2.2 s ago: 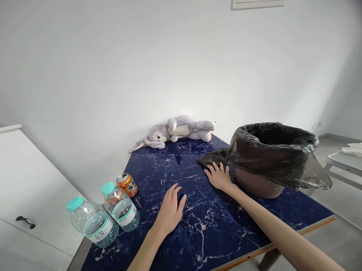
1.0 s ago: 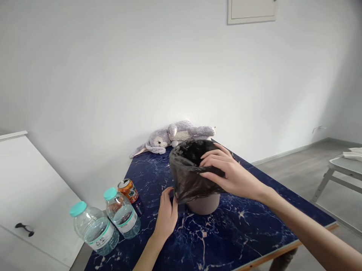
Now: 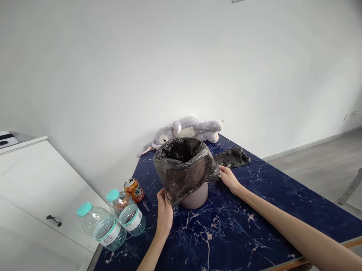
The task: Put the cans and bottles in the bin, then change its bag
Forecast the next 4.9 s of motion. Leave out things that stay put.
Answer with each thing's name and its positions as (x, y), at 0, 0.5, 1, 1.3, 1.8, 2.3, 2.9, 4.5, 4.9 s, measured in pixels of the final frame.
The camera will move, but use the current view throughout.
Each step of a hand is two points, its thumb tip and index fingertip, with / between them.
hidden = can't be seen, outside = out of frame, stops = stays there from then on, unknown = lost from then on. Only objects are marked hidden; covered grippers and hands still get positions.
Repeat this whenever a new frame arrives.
clear bottle with teal cap: (127, 214) (127, 214) (127, 214) (127, 214) (127, 214) (127, 214) (127, 214) (132, 206) (105, 156)
left hand: (168, 193)/(168, 189) (172, 203)/(167, 199) (179, 218)/(179, 220) (188, 226)/(188, 227) (188, 228)/(189, 228) (190, 230)/(191, 229) (189, 231)/(190, 230) (124, 188)/(116, 214) (93, 165)/(55, 148)
right hand: (214, 169)/(216, 174) (208, 175)/(214, 181) (208, 176)/(213, 183) (208, 177)/(213, 184) (208, 179)/(216, 187) (212, 181)/(218, 188) (215, 183)/(217, 188) (214, 183)/(215, 190) (214, 184)/(215, 191)

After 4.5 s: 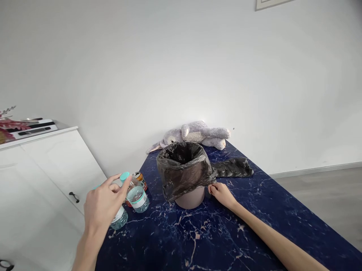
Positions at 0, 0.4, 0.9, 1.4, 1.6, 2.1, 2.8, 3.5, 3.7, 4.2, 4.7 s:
clear bottle with teal cap: (135, 193) (119, 151) (171, 153) hidden hidden hidden hidden hidden hidden hidden hidden
clear bottle with teal cap: (118, 217) (118, 217) (118, 217) (118, 217) (118, 217) (109, 206) (159, 148) (183, 161) stops
left hand: (130, 178)/(122, 196) (110, 157)/(89, 143) (167, 149)/(163, 142) (110, 172)/(106, 169) (107, 184)/(96, 182) (100, 188)/(90, 188) (153, 148)/(132, 140) (172, 152)/(171, 147) (169, 152)/(169, 149) (140, 173)/(131, 167) (143, 172)/(134, 167)

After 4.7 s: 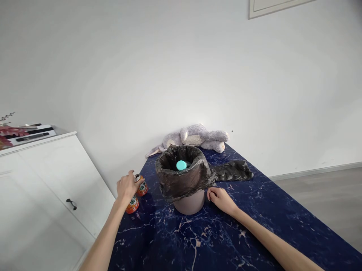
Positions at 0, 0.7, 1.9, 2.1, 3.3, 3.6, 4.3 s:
orange soda can: (141, 186) (168, 164) (171, 167) stops
orange soda can: (132, 204) (132, 204) (132, 204) (129, 200) (165, 148) (176, 153) (180, 158)
left hand: (142, 177)/(134, 172) (170, 159)/(152, 141) (132, 191)/(122, 185) (133, 189)/(122, 183) (160, 148)/(148, 139) (175, 153)/(165, 141) (155, 162)/(158, 171)

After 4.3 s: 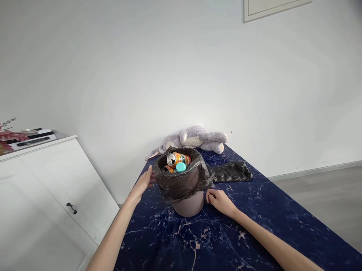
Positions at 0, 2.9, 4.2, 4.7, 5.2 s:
black bin liner bag: (183, 179) (182, 188) (185, 199) (179, 177) (178, 182)
left hand: (154, 165)/(158, 173) (124, 169)/(133, 172) (159, 223)/(155, 216) (149, 163)/(161, 163) (166, 159)/(170, 174)
right hand: (211, 197)/(209, 203) (232, 153)/(232, 142) (235, 225)/(220, 201) (214, 149)/(203, 148) (183, 154)/(185, 154)

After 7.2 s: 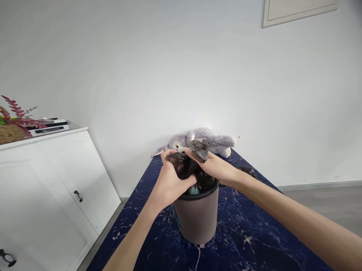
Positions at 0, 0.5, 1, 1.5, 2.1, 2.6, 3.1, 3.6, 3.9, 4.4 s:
black bin liner bag: (195, 172) (197, 172) (196, 175) (197, 174) (196, 177) (193, 177) (190, 178) (189, 180) (188, 178) (189, 181)
left hand: (194, 174)/(178, 152) (190, 168)/(194, 167) (194, 171)/(198, 165) (195, 176)/(197, 173) (184, 170)/(188, 165) (185, 154)/(188, 162) (190, 156)/(190, 166) (176, 157)/(176, 162) (168, 156)/(168, 160) (169, 156)/(168, 159)
right hand: (182, 152)/(176, 152) (187, 153)/(197, 160) unknown

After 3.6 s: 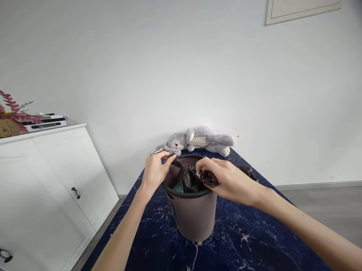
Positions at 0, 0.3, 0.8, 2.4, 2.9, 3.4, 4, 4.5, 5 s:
black bin liner bag: (188, 178) (188, 176) (188, 179) (223, 126) (269, 159) (269, 180) (269, 197) stops
left hand: (175, 155)/(176, 160) (168, 154)/(167, 158) (168, 154)/(167, 157) (159, 190)/(161, 195) (164, 192)/(164, 196) (165, 193)/(166, 196) stops
right hand: (209, 178)/(199, 173) (211, 174)/(207, 168) (198, 171)/(192, 167) (249, 94)/(245, 96) (300, 136)/(302, 135) unknown

